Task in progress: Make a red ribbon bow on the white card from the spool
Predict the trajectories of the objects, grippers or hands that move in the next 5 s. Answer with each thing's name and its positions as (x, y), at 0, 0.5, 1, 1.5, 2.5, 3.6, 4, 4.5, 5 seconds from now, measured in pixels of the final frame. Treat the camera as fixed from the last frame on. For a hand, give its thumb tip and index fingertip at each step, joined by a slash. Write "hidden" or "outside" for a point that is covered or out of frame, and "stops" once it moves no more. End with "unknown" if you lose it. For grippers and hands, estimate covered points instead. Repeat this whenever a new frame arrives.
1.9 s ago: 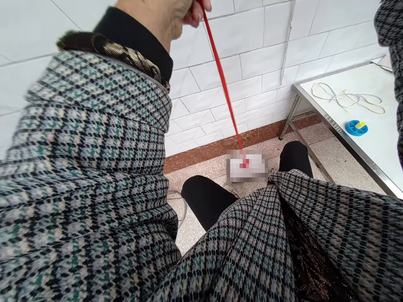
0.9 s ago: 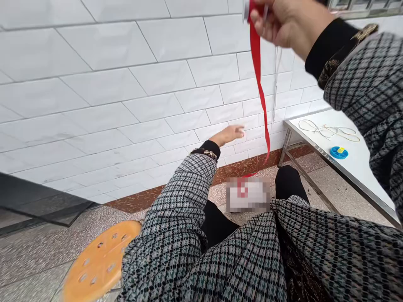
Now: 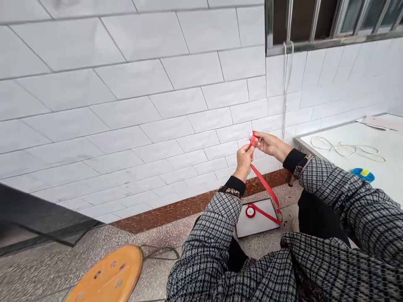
white spool wound with red ribbon: (254, 141) (251, 159) (252, 162) (253, 158) (256, 163) (257, 162) (255, 160) (258, 163) (258, 163)
red ribbon strand: (265, 185) (256, 187) (257, 180) (259, 179) (258, 185) stops
left hand: (256, 143)/(254, 148) (252, 160)/(250, 166) (254, 165)/(253, 159) (254, 159)/(254, 163) (258, 163)/(256, 161) (259, 163)/(257, 161) (256, 160)/(256, 165) (260, 166)/(256, 160) (260, 166)/(257, 161)
right hand: (253, 134)/(254, 132) (251, 157)/(251, 155) (255, 161)/(254, 159) (254, 160)/(254, 161) (259, 161)/(256, 160) (259, 161)/(258, 160) (255, 162)/(255, 163) (259, 162)/(258, 161) (260, 162)/(259, 161)

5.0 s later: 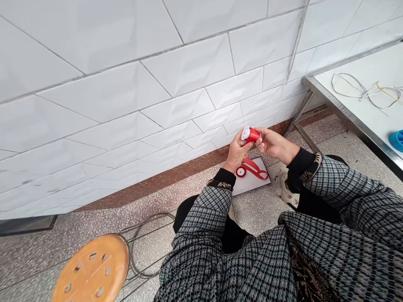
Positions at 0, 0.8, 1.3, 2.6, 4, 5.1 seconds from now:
left hand: (255, 141)/(248, 128) (251, 137)/(245, 133) (254, 140)/(243, 127) (252, 140)/(247, 132) (254, 140)/(250, 135) (254, 140)/(252, 142)
right hand: (254, 131)/(253, 131) (246, 136)/(246, 139) (254, 133)/(254, 129) (249, 133)/(250, 134) (253, 131)/(254, 134) (250, 134)/(251, 137)

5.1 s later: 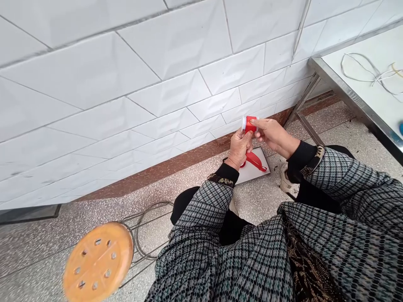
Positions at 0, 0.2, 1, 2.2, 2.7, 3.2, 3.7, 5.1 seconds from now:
left hand: (254, 129)/(251, 131) (256, 131)/(251, 123) (253, 130)/(248, 134) (254, 133)/(249, 132) (257, 133)/(253, 129) (254, 131)/(249, 136) (256, 132)/(252, 127) (256, 135)/(251, 121)

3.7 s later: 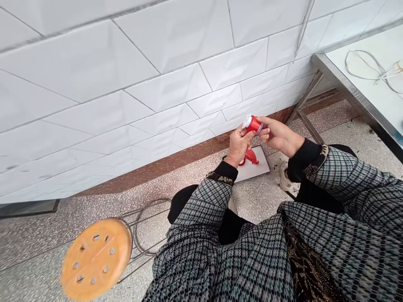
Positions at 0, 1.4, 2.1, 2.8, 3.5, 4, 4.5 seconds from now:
left hand: (257, 129)/(252, 124) (256, 133)/(252, 118) (256, 128)/(253, 123) (258, 138)/(253, 132) (258, 131)/(254, 122) (259, 134)/(255, 120) (257, 127)/(254, 128)

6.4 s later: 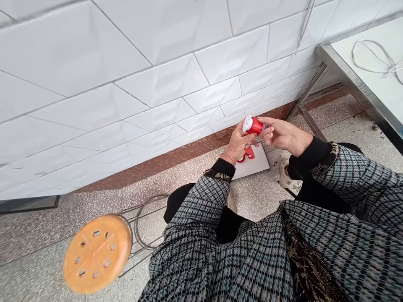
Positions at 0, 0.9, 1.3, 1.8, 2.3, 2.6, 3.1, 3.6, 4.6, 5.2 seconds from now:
white spool wound with red ribbon: (254, 126) (254, 129) (256, 121) (254, 127) (255, 122) (255, 124) (251, 125) (261, 117) (227, 127) (219, 118)
red ribbon strand: (249, 151) (244, 151) (248, 151) (243, 150) (248, 150) (247, 149) (248, 148) (252, 127) (212, 168) (216, 168)
small red ribbon roll ring: (241, 158) (241, 158) (241, 158) (241, 158) (241, 158) (241, 158) (241, 158) (241, 158) (218, 182) (222, 194)
left hand: (260, 133)/(253, 120) (258, 139)/(253, 120) (258, 130)/(253, 122) (257, 138)/(253, 115) (258, 129)/(252, 118) (258, 131)/(252, 116) (256, 129)/(251, 128) (256, 130)/(250, 135) (232, 147)/(225, 105) (226, 130)/(226, 121)
right hand: (253, 121)/(256, 122) (253, 123)/(254, 124) (256, 116)/(259, 117) (255, 122)/(257, 122) (255, 118)/(259, 120) (256, 121)/(257, 119) (249, 119)/(254, 125) (258, 107)/(260, 108) (219, 119)/(225, 118) (206, 115)/(229, 127)

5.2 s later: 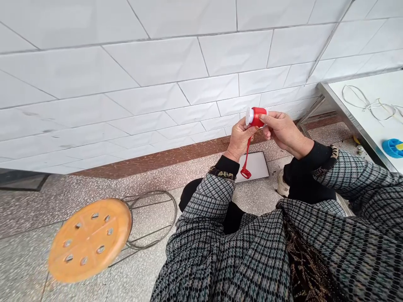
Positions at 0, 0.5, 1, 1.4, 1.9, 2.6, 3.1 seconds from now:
white spool wound with red ribbon: (257, 117) (264, 119) (262, 123) (255, 115) (255, 121) (252, 121) (257, 118)
red ribbon strand: (247, 151) (254, 147) (251, 150) (250, 147) (251, 142) stops
small red ribbon roll ring: (246, 174) (252, 161) (249, 159) (248, 167) (253, 153) (253, 155) (252, 159)
left hand: (261, 124)/(256, 121) (267, 128)/(261, 131) (267, 131)/(260, 113) (259, 122)/(252, 112) (259, 129)/(250, 110) (257, 127)/(251, 116) (257, 127)/(253, 128)
right hand: (254, 111)/(264, 122) (263, 112)/(265, 113) (259, 116)/(265, 118) (250, 111)/(258, 119) (254, 114)/(257, 119) (251, 116)/(256, 123) (257, 110)/(260, 116)

